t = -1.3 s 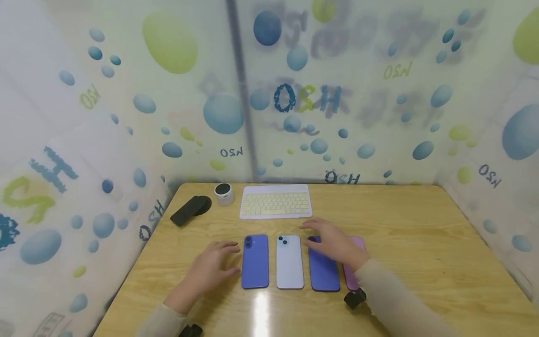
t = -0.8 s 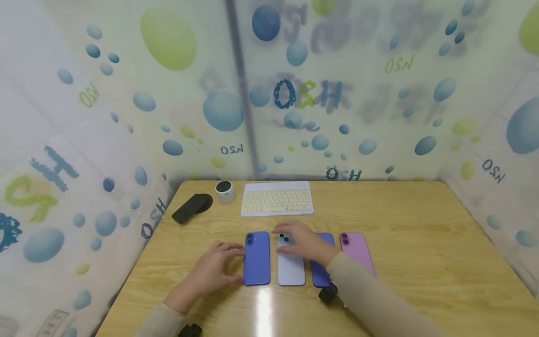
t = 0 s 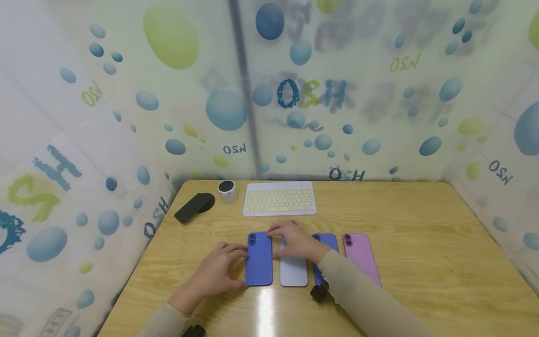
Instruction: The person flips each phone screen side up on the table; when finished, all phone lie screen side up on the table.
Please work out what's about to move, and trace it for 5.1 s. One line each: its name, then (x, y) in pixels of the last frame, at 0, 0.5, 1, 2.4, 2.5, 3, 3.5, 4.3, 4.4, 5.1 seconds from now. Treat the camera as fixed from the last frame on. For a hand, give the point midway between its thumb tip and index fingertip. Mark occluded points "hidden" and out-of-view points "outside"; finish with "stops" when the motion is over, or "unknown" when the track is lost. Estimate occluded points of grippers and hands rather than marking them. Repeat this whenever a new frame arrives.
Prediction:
blue smartphone: (259, 259) (259, 259) (258, 257) (248, 256) stops
left hand: (244, 270) (244, 270) (244, 268) (241, 261) (240, 260) (236, 260) (231, 261) stops
right hand: (264, 245) (264, 246) (261, 243) (245, 238) (244, 238) (243, 239) (247, 244) (250, 243) stops

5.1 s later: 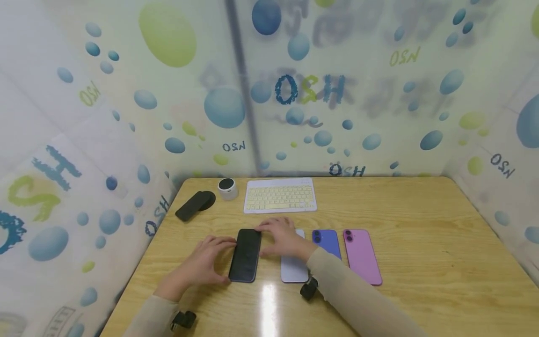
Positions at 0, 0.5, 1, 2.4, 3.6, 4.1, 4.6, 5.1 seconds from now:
blue smartphone: (246, 256) (252, 246) stops
pale blue smartphone: (294, 261) (294, 261) (294, 261) (292, 255) (287, 250) (284, 249) (281, 248) (279, 249)
left hand: (230, 262) (251, 259) (269, 261) (278, 263) (280, 259) (278, 256) (273, 253) (269, 254)
right hand: (252, 241) (277, 242) (296, 242) (297, 244) (286, 234) (280, 234) stops

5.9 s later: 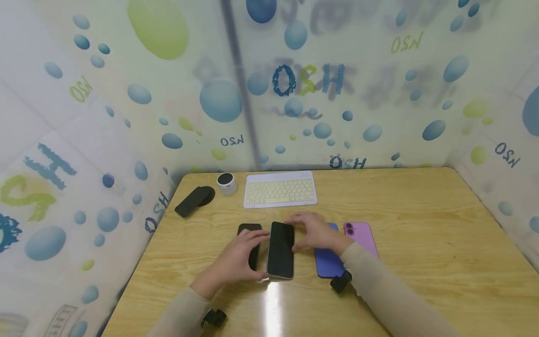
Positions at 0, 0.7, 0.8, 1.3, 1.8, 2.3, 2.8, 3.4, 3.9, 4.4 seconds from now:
left hand: (265, 256) (268, 257) (271, 256) (292, 254) (308, 256) (314, 259) stops
right hand: (282, 237) (289, 235) (294, 235) (318, 235) (330, 238) (332, 240) (332, 240) (332, 238) (329, 232) (327, 231)

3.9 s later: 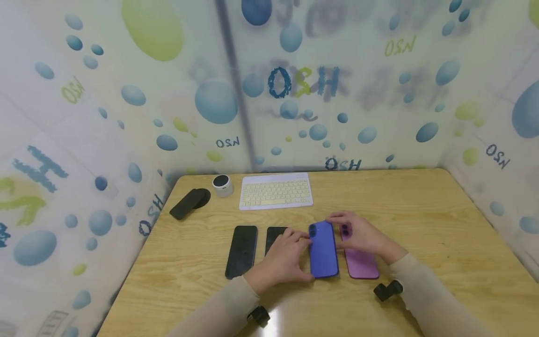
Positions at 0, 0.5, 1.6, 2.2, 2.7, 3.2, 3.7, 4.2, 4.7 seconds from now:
blue smartphone: (323, 249) (322, 249) (316, 249) (312, 249) (310, 249) (309, 250) (315, 252) (314, 254) (314, 259)
left hand: (309, 259) (312, 260) (312, 256) (307, 253) (304, 254) (299, 254) (300, 258) stops
right hand: (325, 233) (323, 232) (312, 232) (308, 232) (308, 233) (310, 235) (315, 237) (315, 239) (320, 236)

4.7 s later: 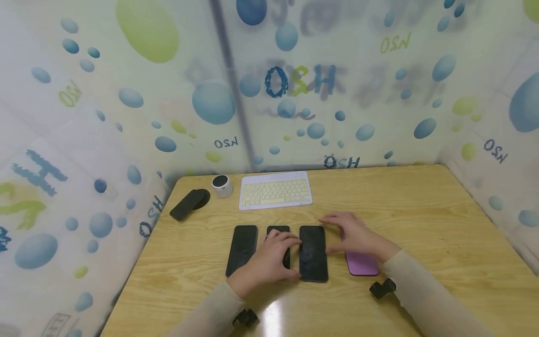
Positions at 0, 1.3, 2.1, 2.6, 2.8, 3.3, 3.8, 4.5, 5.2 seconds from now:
pink smartphone: (361, 257) (361, 257) (357, 247) (357, 247) (356, 247) (356, 246) (354, 243) (350, 241) (346, 241)
left hand: (298, 258) (342, 256) (344, 257) (344, 257) (343, 257) (343, 256) (345, 256) (346, 251) (343, 248)
right hand: (319, 234) (362, 236) (361, 236) (361, 235) (362, 234) (362, 231) (357, 227) (350, 225) (344, 224)

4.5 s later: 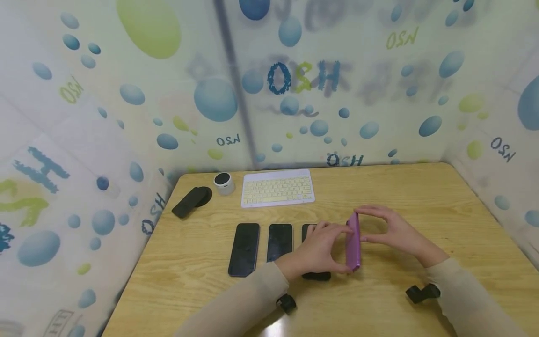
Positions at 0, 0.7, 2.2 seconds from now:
left hand: (349, 251) (346, 248) (334, 250)

